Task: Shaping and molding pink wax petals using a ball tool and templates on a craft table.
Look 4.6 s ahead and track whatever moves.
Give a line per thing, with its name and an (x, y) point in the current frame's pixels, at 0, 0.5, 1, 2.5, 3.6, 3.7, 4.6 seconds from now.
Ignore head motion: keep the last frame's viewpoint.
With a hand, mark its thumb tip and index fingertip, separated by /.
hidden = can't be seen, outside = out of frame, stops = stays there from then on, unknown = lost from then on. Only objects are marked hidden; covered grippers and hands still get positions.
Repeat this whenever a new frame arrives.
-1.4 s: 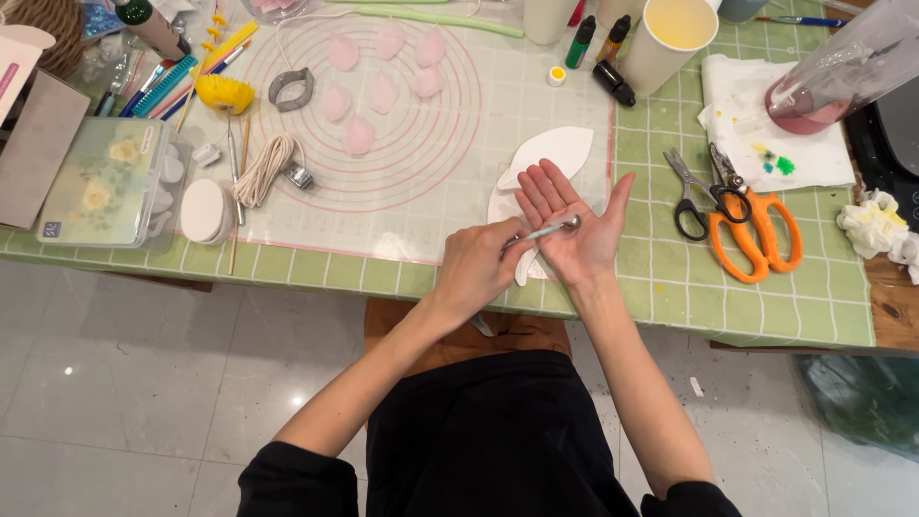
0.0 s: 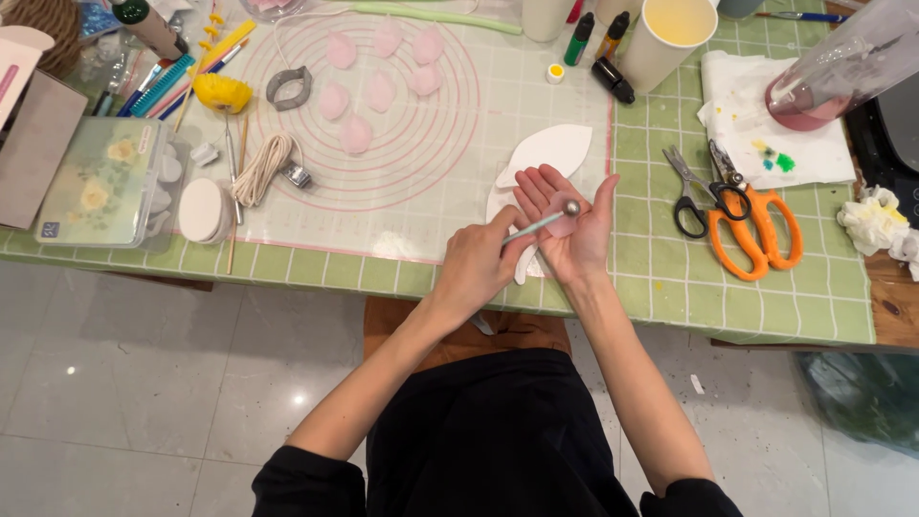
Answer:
metal ball tool: (533, 227) (535, 219) (528, 226) (524, 238) (437, 203) (405, 234) (405, 234)
pink wax petal: (561, 220) (563, 219) (563, 216) (565, 211) (531, 211) (516, 218) (507, 232)
left hand: (536, 238)/(522, 229) (533, 231)/(516, 236) (526, 234)/(513, 233) (509, 248)/(503, 249) (444, 208)/(437, 199) (466, 192)/(458, 188) (487, 215)/(494, 204)
right hand: (621, 178)/(542, 170) (623, 180)/(546, 174) (622, 180)/(546, 172) (625, 175)/(556, 161) (537, 185)/(526, 148) (512, 202)/(509, 146) (512, 219)/(491, 225)

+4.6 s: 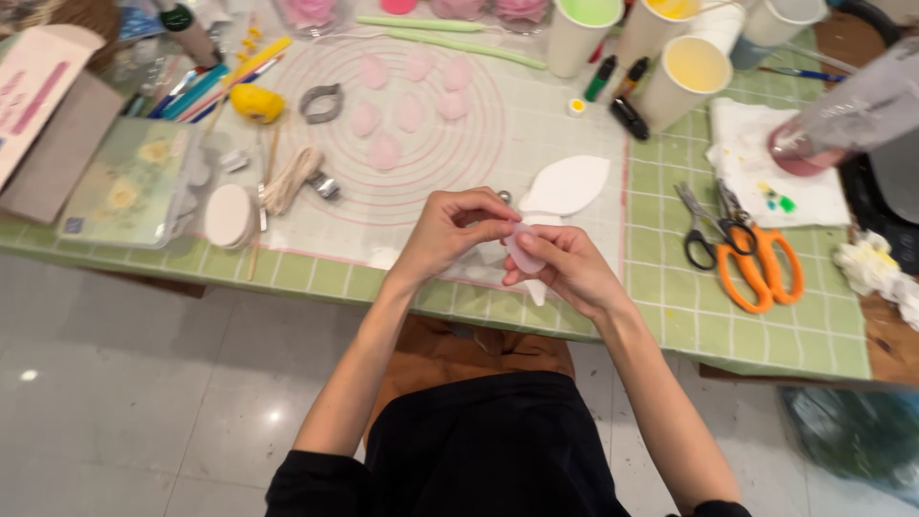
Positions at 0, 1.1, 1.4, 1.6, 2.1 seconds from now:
pink wax petal: (524, 248) (549, 236) (556, 214) (542, 209) (526, 207)
left hand: (509, 231)/(516, 220) (539, 203)/(546, 206) (537, 198)/(544, 188) (535, 201)/(528, 200) (518, 200)/(517, 196)
right hand: (529, 236)/(507, 241) (554, 225)/(532, 226) (563, 205)/(546, 198) (554, 212)/(551, 195) (537, 205)/(538, 190)

